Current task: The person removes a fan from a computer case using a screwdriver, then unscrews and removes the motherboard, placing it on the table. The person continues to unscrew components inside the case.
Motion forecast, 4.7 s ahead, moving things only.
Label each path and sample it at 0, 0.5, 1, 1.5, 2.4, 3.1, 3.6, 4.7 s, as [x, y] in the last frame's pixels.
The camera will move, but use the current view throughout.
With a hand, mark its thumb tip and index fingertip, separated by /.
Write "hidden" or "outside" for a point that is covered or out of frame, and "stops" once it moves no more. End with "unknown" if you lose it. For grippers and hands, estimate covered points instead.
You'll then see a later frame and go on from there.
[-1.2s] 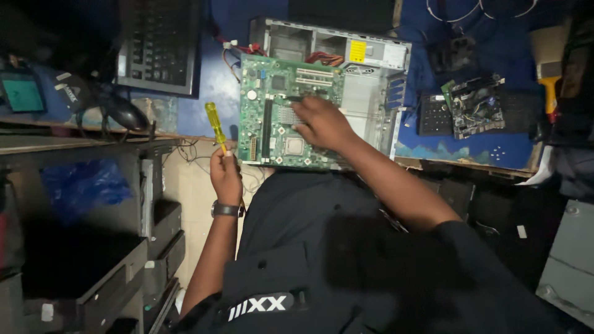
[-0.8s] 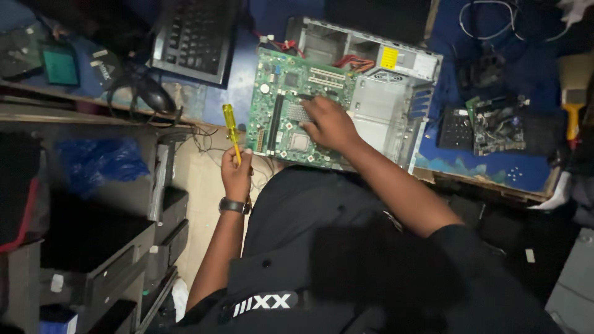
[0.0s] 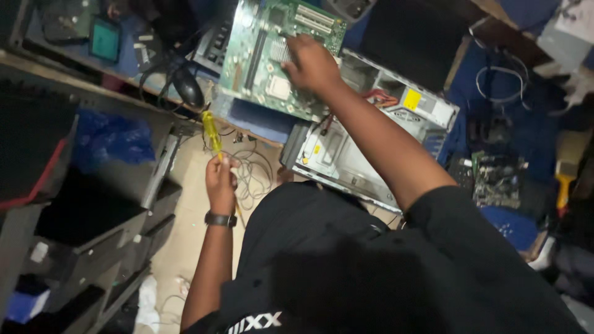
green motherboard: [281, 56] [257, 23] [242, 33] stops
yellow screwdriver: [221, 160] [205, 207] [224, 181] [250, 156] [258, 165] [242, 139] [234, 124] [254, 135]
open computer case: [371, 132] [371, 132] [371, 132] [371, 132] [371, 132] [341, 128] [336, 116] [340, 138]
left hand: [224, 160]/[227, 158] [205, 205]/[209, 201] [230, 181]/[228, 177] [274, 165]/[255, 156] [279, 184]/[262, 161] [251, 152]/[247, 128] [250, 135]/[236, 121] [271, 144]/[255, 127]
right hand: [285, 66]/[290, 46] [259, 22]/[261, 1] [269, 65]/[272, 71] outside/[329, 328] [374, 270]/[378, 235] [388, 196]/[395, 195] [378, 182]/[385, 184] [361, 213]/[367, 209]

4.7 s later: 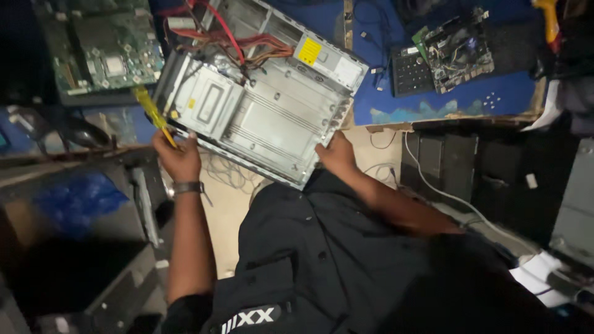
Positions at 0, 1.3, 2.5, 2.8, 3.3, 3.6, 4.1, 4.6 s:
yellow screwdriver: [169, 137] [400, 148] stops
open computer case: [260, 89] [274, 108] stops
left hand: [193, 136]/[165, 129] [372, 123]/[369, 116] [371, 120]/[367, 113] stops
right hand: [318, 148]/[325, 140] [423, 174]/[417, 174] [417, 170]/[411, 173] stops

